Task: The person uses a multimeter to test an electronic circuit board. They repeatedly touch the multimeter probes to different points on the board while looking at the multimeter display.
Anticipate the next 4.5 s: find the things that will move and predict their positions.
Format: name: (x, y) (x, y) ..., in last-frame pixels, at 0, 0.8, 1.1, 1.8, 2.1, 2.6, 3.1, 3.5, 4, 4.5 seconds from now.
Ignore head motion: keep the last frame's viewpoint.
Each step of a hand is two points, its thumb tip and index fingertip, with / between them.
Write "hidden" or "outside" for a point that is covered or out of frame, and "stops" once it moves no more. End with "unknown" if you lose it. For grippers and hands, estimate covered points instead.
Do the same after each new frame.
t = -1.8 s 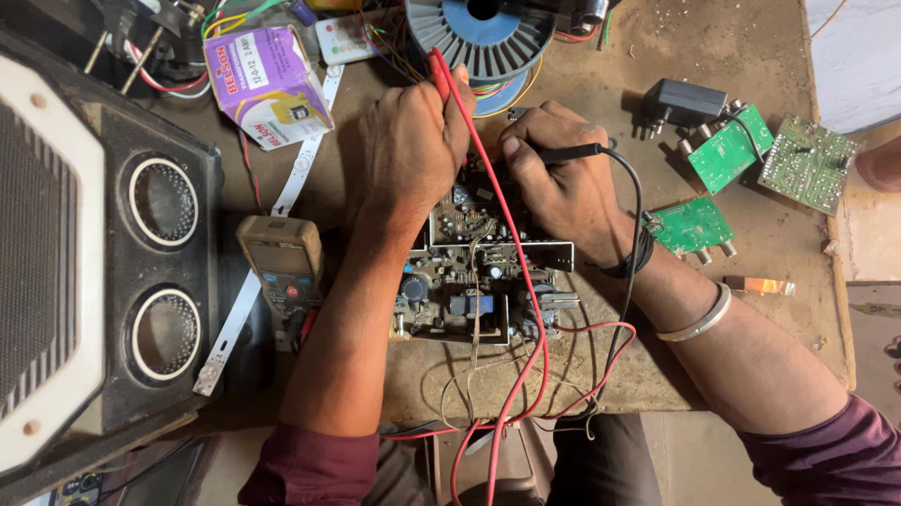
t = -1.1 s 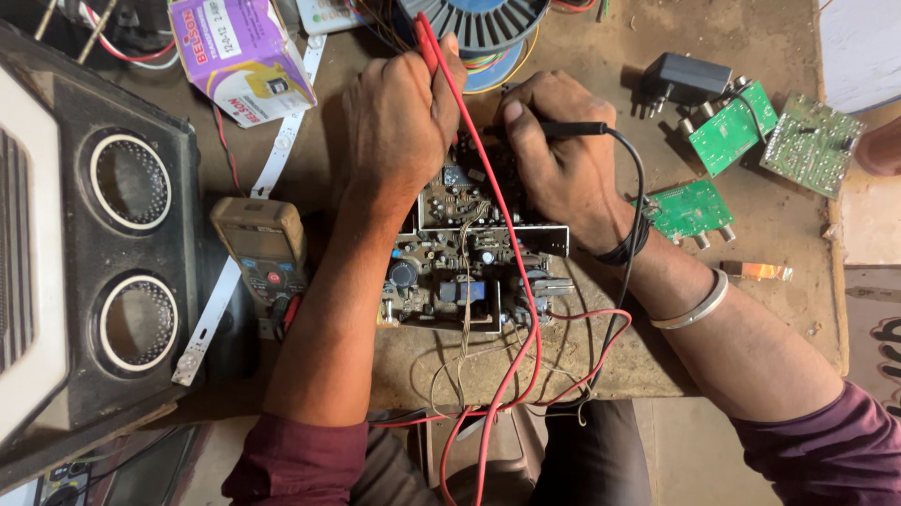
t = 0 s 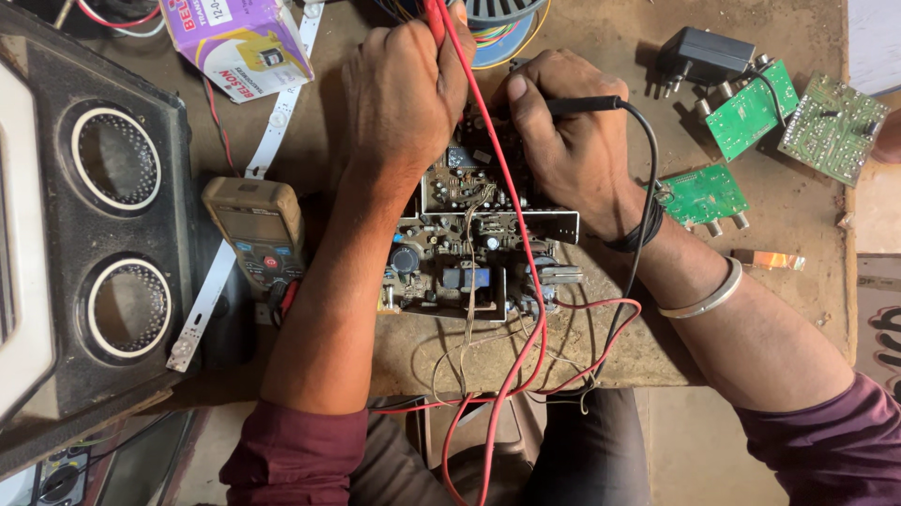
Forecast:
black multimeter probe: (577, 104) (572, 109) (575, 106) (575, 103) (559, 110) (549, 109) (553, 108) (557, 107) (572, 95) (567, 124)
right hand: (520, 79)/(515, 96) (517, 83)/(517, 104) (516, 87)/(522, 106) (517, 90)/(523, 105) (505, 105)/(516, 111) (496, 105)/(506, 106) (503, 98)/(514, 104) (507, 97)/(521, 107) (511, 91)/(528, 117) (500, 128)/(508, 141)

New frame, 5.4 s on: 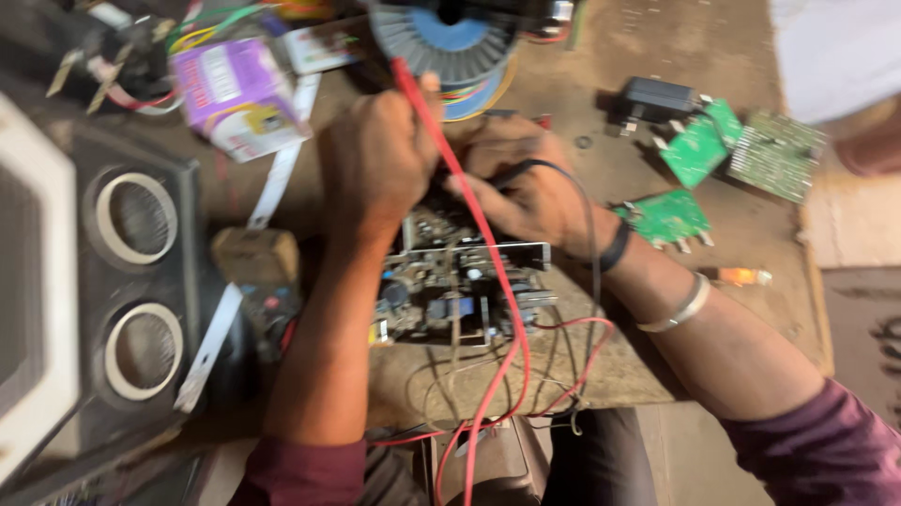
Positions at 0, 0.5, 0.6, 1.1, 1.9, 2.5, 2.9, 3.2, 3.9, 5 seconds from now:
red multimeter probe: (410, 89) (374, 137) (372, 142) (382, 124) (392, 123) (395, 119) (385, 119) (396, 122) (399, 94) (396, 90)
black multimeter probe: (510, 174) (476, 182) (469, 182) (487, 184) (487, 185) (494, 180) (488, 182) (496, 182) (532, 150) (504, 169)
left hand: (434, 88)/(406, 140) (402, 96)/(397, 141) (401, 94)/(399, 142) (402, 98)/(401, 147) (417, 92)/(413, 147) (415, 95)/(413, 147) (408, 96)/(410, 153) (419, 97)/(415, 151) (430, 89)/(405, 139) (428, 86)/(407, 133)
right hand: (452, 189)/(476, 188) (449, 211)/(456, 200) (445, 213)/(444, 195) (459, 203)/(463, 198) (457, 205)/(462, 196) (465, 201)/(470, 195) (461, 202)/(462, 193) (467, 202)/(475, 194) (472, 144)/(480, 159) (450, 181)/(473, 185)

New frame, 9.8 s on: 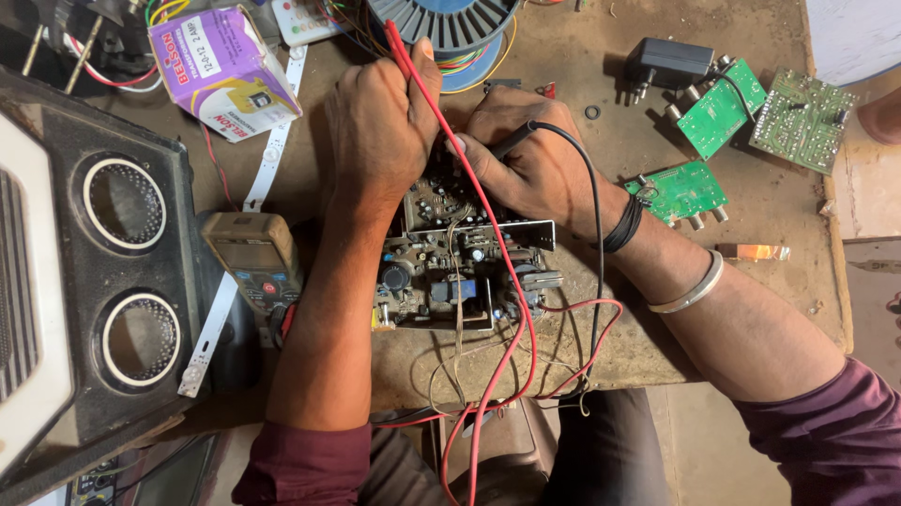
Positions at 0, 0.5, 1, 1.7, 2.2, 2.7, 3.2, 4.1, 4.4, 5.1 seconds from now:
left hand: (435, 46)/(416, 99) (436, 48)/(416, 97) (435, 48)/(410, 105) (436, 47)/(415, 99) (437, 46)/(419, 103) (439, 46)/(412, 98) (436, 42)/(419, 98) (432, 44)/(426, 107) stops

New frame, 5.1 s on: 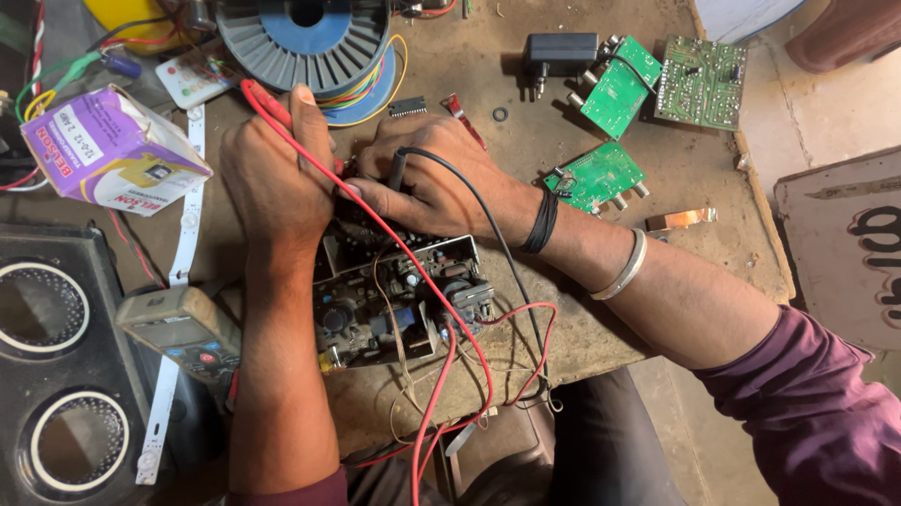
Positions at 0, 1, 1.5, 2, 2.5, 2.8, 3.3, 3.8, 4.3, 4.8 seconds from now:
red multimeter probe: (273, 110) (284, 109) (283, 106) (288, 105) stops
black multimeter probe: (397, 170) (406, 171) (406, 172) (409, 170) (410, 169) (414, 165) (418, 164) (415, 168) stops
right hand: (352, 198)/(381, 182) (356, 199)/(386, 187) (355, 201)/(388, 188) (359, 200)/(396, 188) (359, 198)/(402, 188) (359, 193)/(390, 193) (361, 184)/(393, 187) (355, 194)/(383, 197) (356, 208)/(391, 199) (357, 205)/(392, 195)

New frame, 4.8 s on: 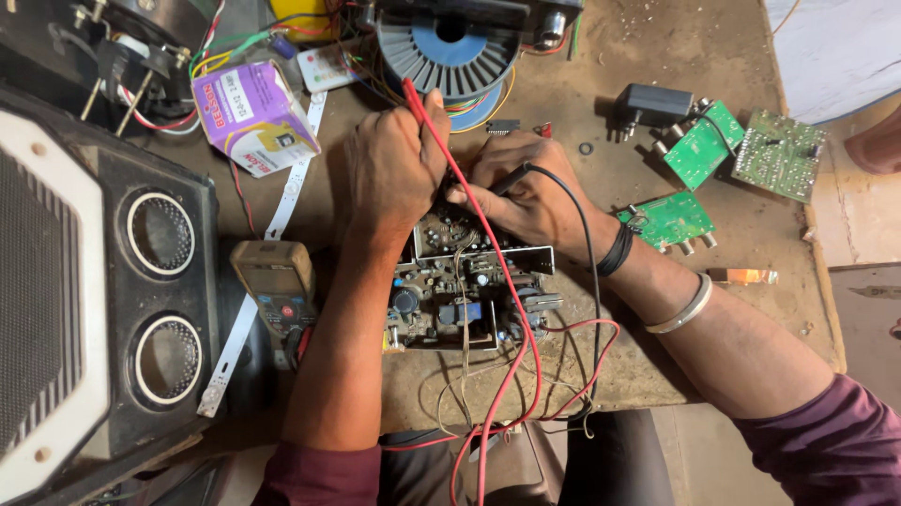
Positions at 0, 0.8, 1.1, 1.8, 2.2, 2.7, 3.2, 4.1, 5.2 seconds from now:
red multimeter probe: (415, 104) (419, 98) (414, 101) (414, 103) (413, 103) (402, 135) (391, 175) (403, 164) (397, 159)
black multimeter probe: (510, 181) (510, 178) (502, 179) (501, 182) (500, 182) (488, 187) (447, 191) (465, 189) (475, 187)
left hand: (441, 97)/(424, 143) (443, 98)/(426, 146) (439, 97)/(423, 147) (439, 95)/(421, 145) (441, 97)/(421, 150) (427, 109)/(424, 161) (433, 109)/(428, 155) (419, 107)/(416, 157) (425, 113)/(421, 161)
right hand: (455, 200)/(483, 198) (453, 195)/(476, 191) (452, 198)/(478, 197) (449, 198)/(472, 196) (453, 198)/(477, 195) (458, 215)/(470, 200) (439, 230)/(444, 211) (461, 221)/(458, 198) (462, 225)/(467, 203)

